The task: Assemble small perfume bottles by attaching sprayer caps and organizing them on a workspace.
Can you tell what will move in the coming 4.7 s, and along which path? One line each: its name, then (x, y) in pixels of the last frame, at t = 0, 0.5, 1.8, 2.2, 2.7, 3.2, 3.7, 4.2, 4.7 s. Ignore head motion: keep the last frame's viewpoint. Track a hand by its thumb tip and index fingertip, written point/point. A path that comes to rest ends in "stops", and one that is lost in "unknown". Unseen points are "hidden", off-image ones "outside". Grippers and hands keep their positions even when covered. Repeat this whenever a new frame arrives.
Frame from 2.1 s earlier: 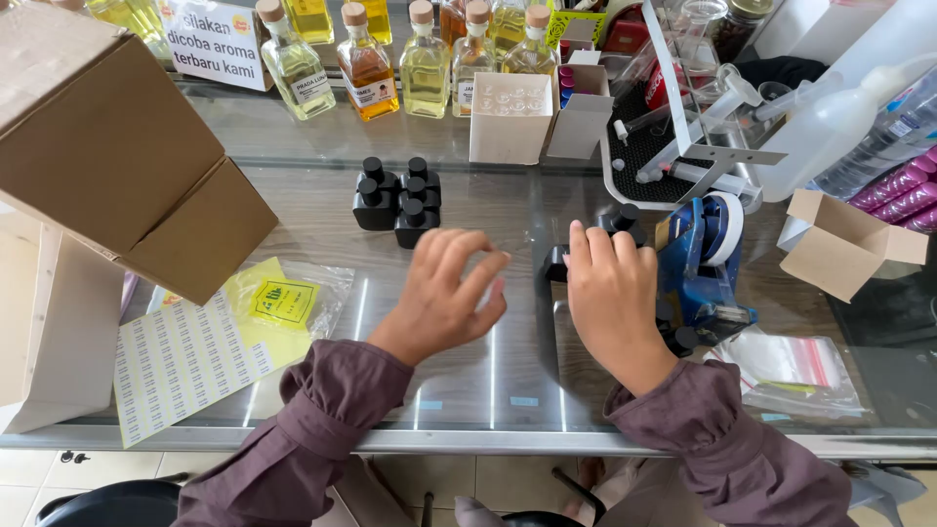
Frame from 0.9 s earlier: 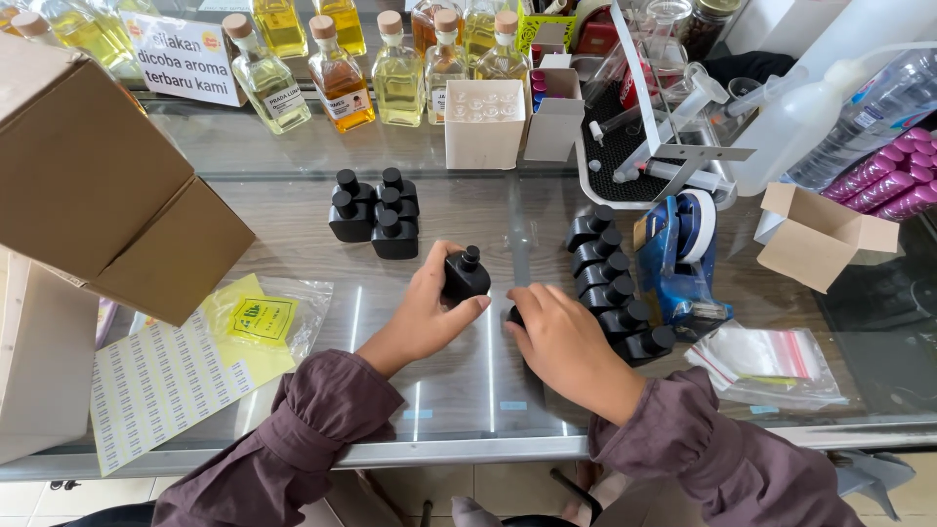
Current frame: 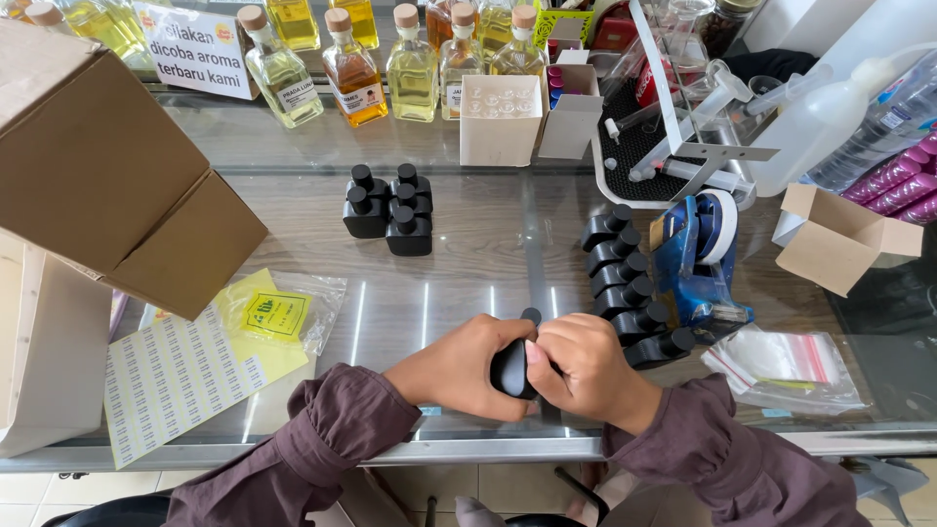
small black perfume bottle: (512, 369) (513, 338) (495, 295) (495, 295) (500, 295) (495, 289) (496, 288) (507, 307) (524, 327)
black sprayer pump with dip tube: (529, 302) (542, 314) (627, 274) (612, 304) (607, 310) (628, 285) (613, 277) (546, 304) (549, 326)
left hand: (527, 406)/(528, 364) (527, 350)/(533, 321) (500, 296)/(492, 288) (497, 295)/(487, 285) (517, 301)/(507, 271) (514, 300)/(504, 268) (510, 295)/(502, 264) (527, 324)/(524, 286) (530, 339)/(526, 312)
right hand: (529, 344)/(561, 372) (539, 335)/(527, 293) (654, 262)/(637, 266) (624, 300)/(622, 296) (600, 312)/(610, 299) (626, 250)/(608, 295) (613, 284)/(620, 267) (552, 306)/(547, 297) (554, 311)/(584, 341)

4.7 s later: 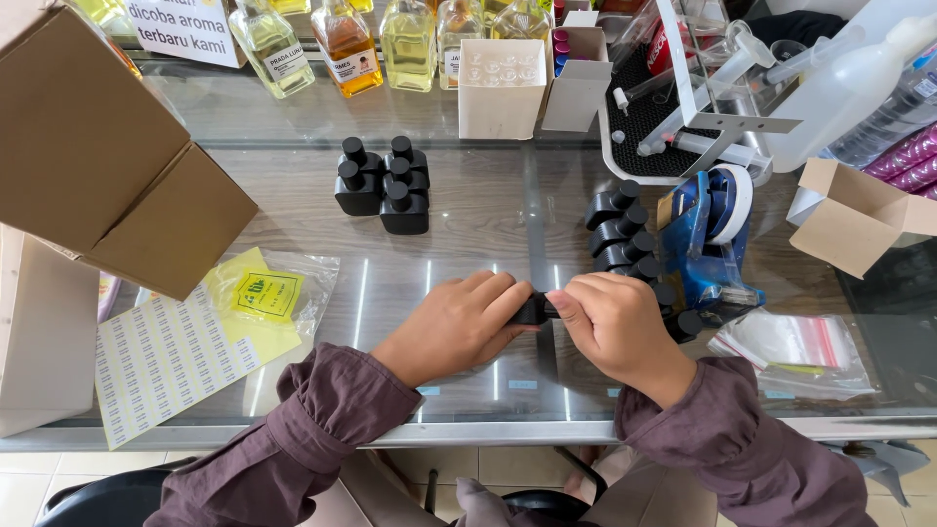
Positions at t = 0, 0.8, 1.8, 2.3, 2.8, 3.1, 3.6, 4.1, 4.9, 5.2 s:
small black perfume bottle: (524, 309) (501, 378) (482, 289) (508, 305) (513, 308) (514, 313) (517, 316) (513, 317) (343, 221) (345, 219)
black bottle cap: (529, 300) (529, 300) (564, 267) (537, 277) (546, 273) (540, 281) (543, 289) (532, 293) (330, 201) (334, 200)
black sprayer pump with dip tube: (550, 307) hidden (520, 266) hidden hidden hidden hidden hidden hidden hidden
left hand: (530, 321)/(526, 293) (507, 394)/(533, 377) (496, 282)/(503, 283) (518, 308)/(525, 290) (526, 314)/(532, 285) (524, 317)/(531, 290) (527, 324)/(535, 292) (524, 326)/(530, 294) (342, 239)/(323, 204) (355, 246)/(316, 193)
right hand: (556, 292)/(587, 324) (527, 387)/(560, 389) (579, 255)/(573, 241) (490, 349)/(534, 250) (503, 306)/(555, 250) (508, 311)/(544, 262) (502, 318)/(547, 268) (502, 319)/(532, 277) (490, 354)/(474, 317) (499, 333)/(491, 304)

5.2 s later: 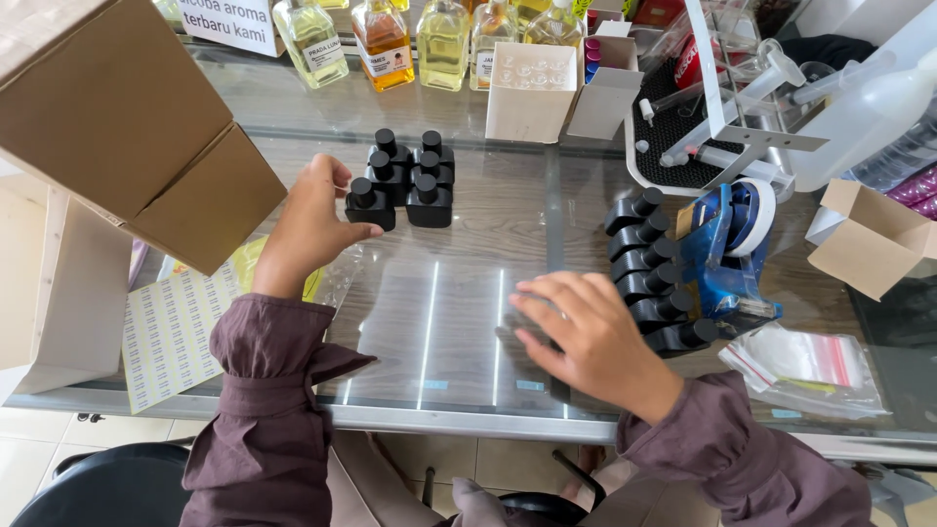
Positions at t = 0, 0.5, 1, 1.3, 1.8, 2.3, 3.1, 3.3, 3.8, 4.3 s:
small black perfume bottle: (672, 340) (662, 342) (591, 312) (524, 294) (499, 269) (498, 233) (542, 330) (534, 309) (527, 281) (519, 264)
black bottle cap: (703, 332) (695, 333) (624, 298) (612, 280) (594, 251) (528, 313) hidden hidden hidden (532, 313)
black sprayer pump with dip tube: hidden hidden hidden hidden (529, 253) (521, 209) (565, 277) (580, 300) (608, 261) (663, 232)
left hand: (379, 238)/(345, 184) (476, 239)/(457, 192) (592, 368)/(588, 270) (551, 309)/(556, 284) (490, 212)/(516, 267) (522, 243)/(509, 212) (558, 343)/(567, 330) (551, 322)/(564, 304) (541, 297)/(554, 275) (535, 271)/(546, 253)
right hand: (516, 331)/(510, 302) (686, 354)/(710, 329) (595, 303)/(640, 296) (542, 265)/(567, 276) (579, 256)/(596, 232) (517, 327)/(536, 302) (577, 299)/(606, 337) (576, 305)/(570, 289) (602, 269)/(602, 259) (687, 219)/(661, 218)

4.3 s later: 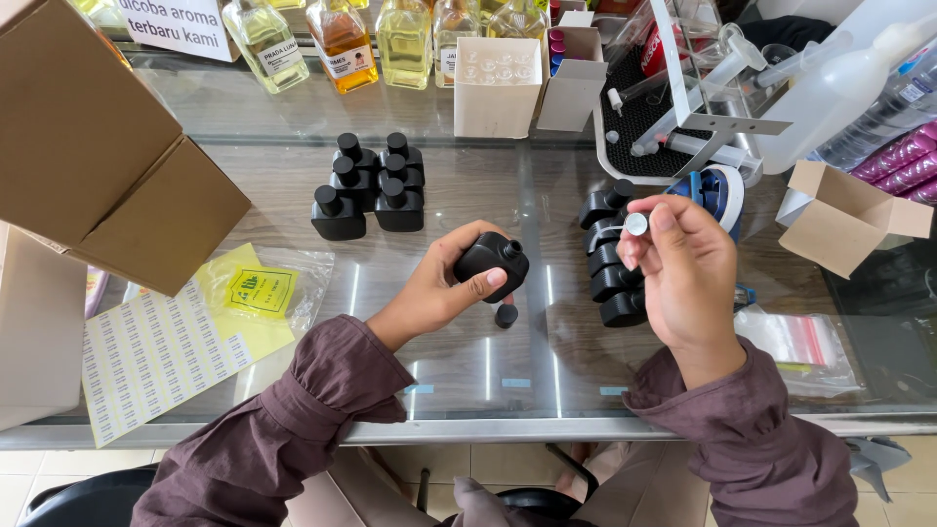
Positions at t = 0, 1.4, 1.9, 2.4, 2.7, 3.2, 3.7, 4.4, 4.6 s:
small black perfume bottle: (490, 266) (509, 271) (518, 280) (520, 290) (514, 279) (516, 283) (544, 286) (473, 287) (489, 308)
black bottle cap: (507, 315) (507, 315) (507, 315) (507, 315) (507, 315) (507, 315) (525, 298) (551, 274) (536, 281)
black sprayer pump with dip tube: (635, 224) (552, 277) (550, 282) (553, 295) (543, 281) (548, 286) (526, 276) (498, 264) (516, 293)
left hand: (509, 271)/(520, 251) (522, 275)/(529, 248) (511, 279)/(532, 259) (521, 288)/(547, 278) (516, 283)/(527, 251) (514, 287)/(522, 252) (540, 298)/(555, 283) (490, 298)/(484, 254) (506, 324)/(506, 281)
right hand: (658, 210)/(633, 210) (549, 279)/(551, 275) (543, 283)/(556, 277) (551, 305)/(562, 265) (538, 284)/(541, 273) (539, 312)/(560, 273) (570, 275)/(574, 317) (553, 279)/(562, 252) (533, 288)/(537, 263)

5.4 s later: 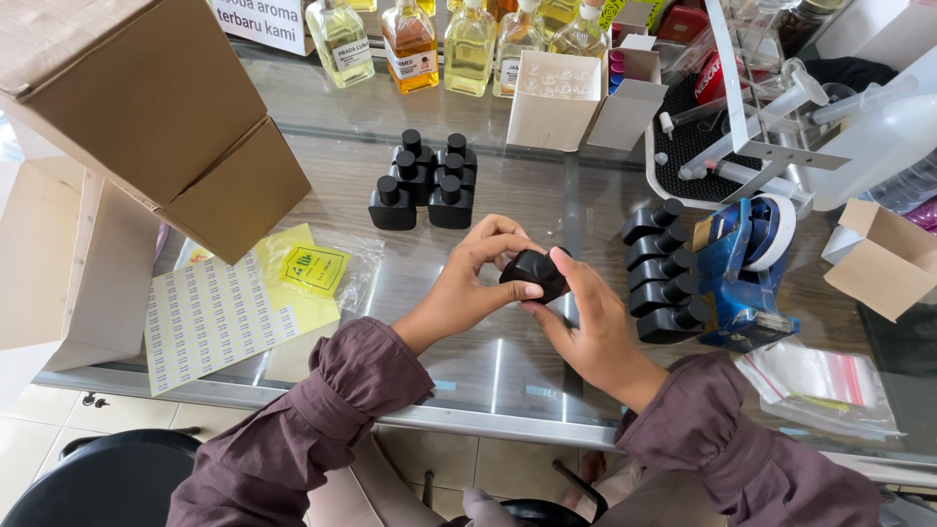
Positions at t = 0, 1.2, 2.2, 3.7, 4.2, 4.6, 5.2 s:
small black perfume bottle: (533, 277) (498, 173) (493, 174) (500, 171) stops
black bottle cap: (545, 268) (506, 151) (496, 150) (505, 146) stops
small black perfume bottle: (666, 325) (666, 325) (666, 325) (647, 338) (529, 310) (505, 327) (517, 246)
black bottle cap: (691, 316) (691, 316) (691, 316) (669, 325) (572, 288) (564, 298) (554, 309)
black sprayer pump with dip tube: hidden hidden hidden hidden hidden (539, 327) (528, 212)
left hand: (542, 290)/(540, 252) (391, 227)/(379, 200) (384, 152)/(389, 135) (621, 376)/(630, 298) (528, 264)/(548, 297) (531, 254)/(537, 316) (532, 247)/(525, 225)
right hand: (526, 301)/(557, 245) (505, 185)/(515, 153) (500, 202)/(523, 146) (650, 323)/(686, 342) (543, 276)/(594, 306) (586, 305)/(604, 321) (560, 321)/(556, 302)

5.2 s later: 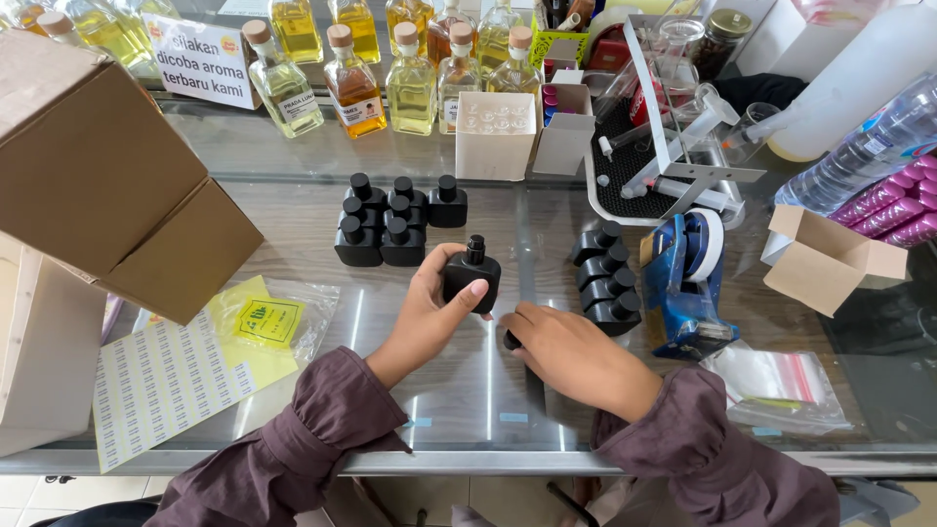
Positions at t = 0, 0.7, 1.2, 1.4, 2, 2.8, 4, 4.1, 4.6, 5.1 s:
small black perfume bottle: (470, 281) (502, 320) (511, 352) (513, 379) (516, 356) (489, 294) (479, 281) (476, 280) (488, 288) (502, 303)
black sprayer pump with dip tube: (476, 247) hidden hidden hidden (547, 342) (578, 274) (568, 281) (580, 275) (595, 278) (538, 297)
left hand: (482, 281)/(476, 259) (529, 335)/(520, 295) (528, 363)/(533, 328) (526, 383)/(549, 351) (536, 369)/(542, 336) (511, 306)/(506, 271) (500, 291)/(483, 252) (494, 286)/(478, 248) (505, 301)/(506, 269) (509, 312)/(510, 285)
right hand: (518, 350)/(514, 331) (524, 284)/(564, 326) (526, 305)/(564, 343) (525, 331)/(560, 358) (546, 328)/(557, 336) (573, 284)/(569, 265) (568, 282)/(563, 269) (577, 278)/(579, 261) (586, 279)/(590, 267) (535, 298)/(529, 288)

